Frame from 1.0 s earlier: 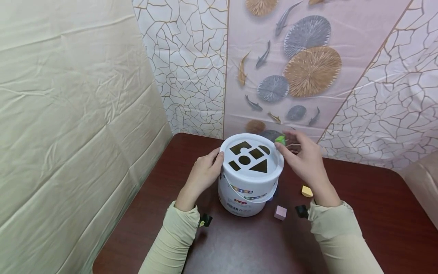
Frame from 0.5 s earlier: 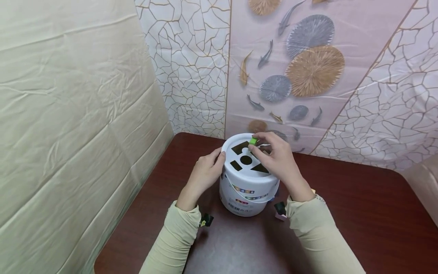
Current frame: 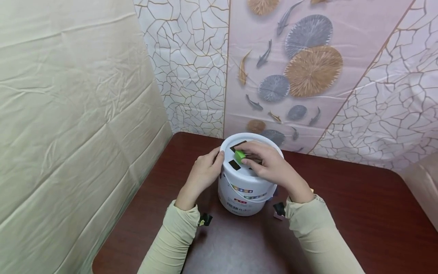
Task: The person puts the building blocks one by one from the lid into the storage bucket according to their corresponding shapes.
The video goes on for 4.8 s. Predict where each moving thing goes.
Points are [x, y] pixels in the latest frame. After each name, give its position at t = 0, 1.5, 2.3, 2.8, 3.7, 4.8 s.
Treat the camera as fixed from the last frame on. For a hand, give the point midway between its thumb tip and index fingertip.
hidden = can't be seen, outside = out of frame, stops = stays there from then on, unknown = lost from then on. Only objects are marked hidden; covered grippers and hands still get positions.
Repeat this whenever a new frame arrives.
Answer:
right hand: [243, 156] [240, 163] [276, 148] [284, 180] [273, 196] [266, 198]

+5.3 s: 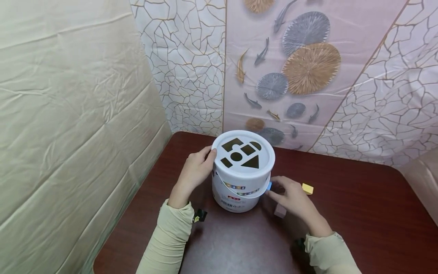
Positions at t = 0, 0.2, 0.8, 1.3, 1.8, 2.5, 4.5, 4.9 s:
light blue block: [269, 186] [273, 176] [273, 144] [231, 148] [226, 157] [226, 158] hidden hidden
right hand: [271, 186] [276, 177] [276, 146] [236, 151] [231, 157] [232, 157] [261, 177] [268, 182]

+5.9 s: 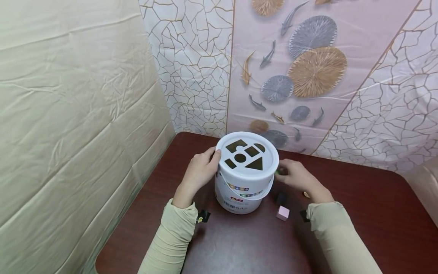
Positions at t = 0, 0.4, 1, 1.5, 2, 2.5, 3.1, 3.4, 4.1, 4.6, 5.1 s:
green block: [280, 171] [285, 145] [232, 152] [231, 160] [232, 160] [232, 161] hidden hidden hidden hidden hidden
right hand: [278, 172] [286, 146] [237, 151] [235, 159] [235, 160] [235, 160] [235, 160] [235, 159] [290, 156] [310, 187] [307, 190]

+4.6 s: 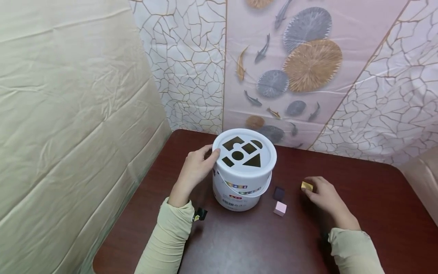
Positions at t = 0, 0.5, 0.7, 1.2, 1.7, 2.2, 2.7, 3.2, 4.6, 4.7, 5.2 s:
yellow semicircular block: [307, 186] [305, 186] [303, 188] [299, 181] [291, 159] [272, 142] [256, 141] hidden hidden hidden hidden
right hand: [306, 183] [303, 185] [303, 187] [299, 178] [290, 158] [274, 142] [256, 140] [260, 140] [262, 141] [262, 141] [275, 138]

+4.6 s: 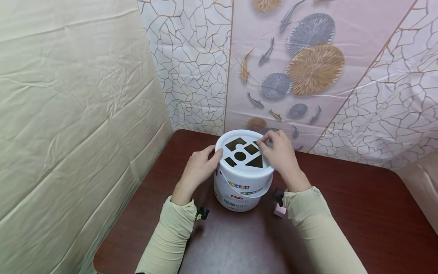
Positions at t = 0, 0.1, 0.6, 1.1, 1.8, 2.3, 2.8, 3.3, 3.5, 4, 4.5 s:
dark purple triangular block: [279, 194] [279, 194] [279, 194] [279, 194] [280, 187] [284, 171] [286, 149] [264, 151] [260, 151] [255, 155] [255, 160]
right hand: [264, 142] [264, 142] [278, 139] [280, 182] [284, 182] [287, 171] [291, 150] [269, 151] [266, 153] [259, 157] [261, 159]

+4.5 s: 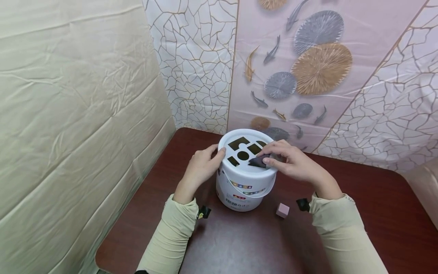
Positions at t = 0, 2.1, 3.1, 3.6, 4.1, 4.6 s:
pink cube block: [283, 211] [283, 211] [283, 201] [297, 157] [278, 140] [263, 141]
right hand: [265, 160] [286, 200] [285, 200] [299, 157] [279, 141] [264, 141]

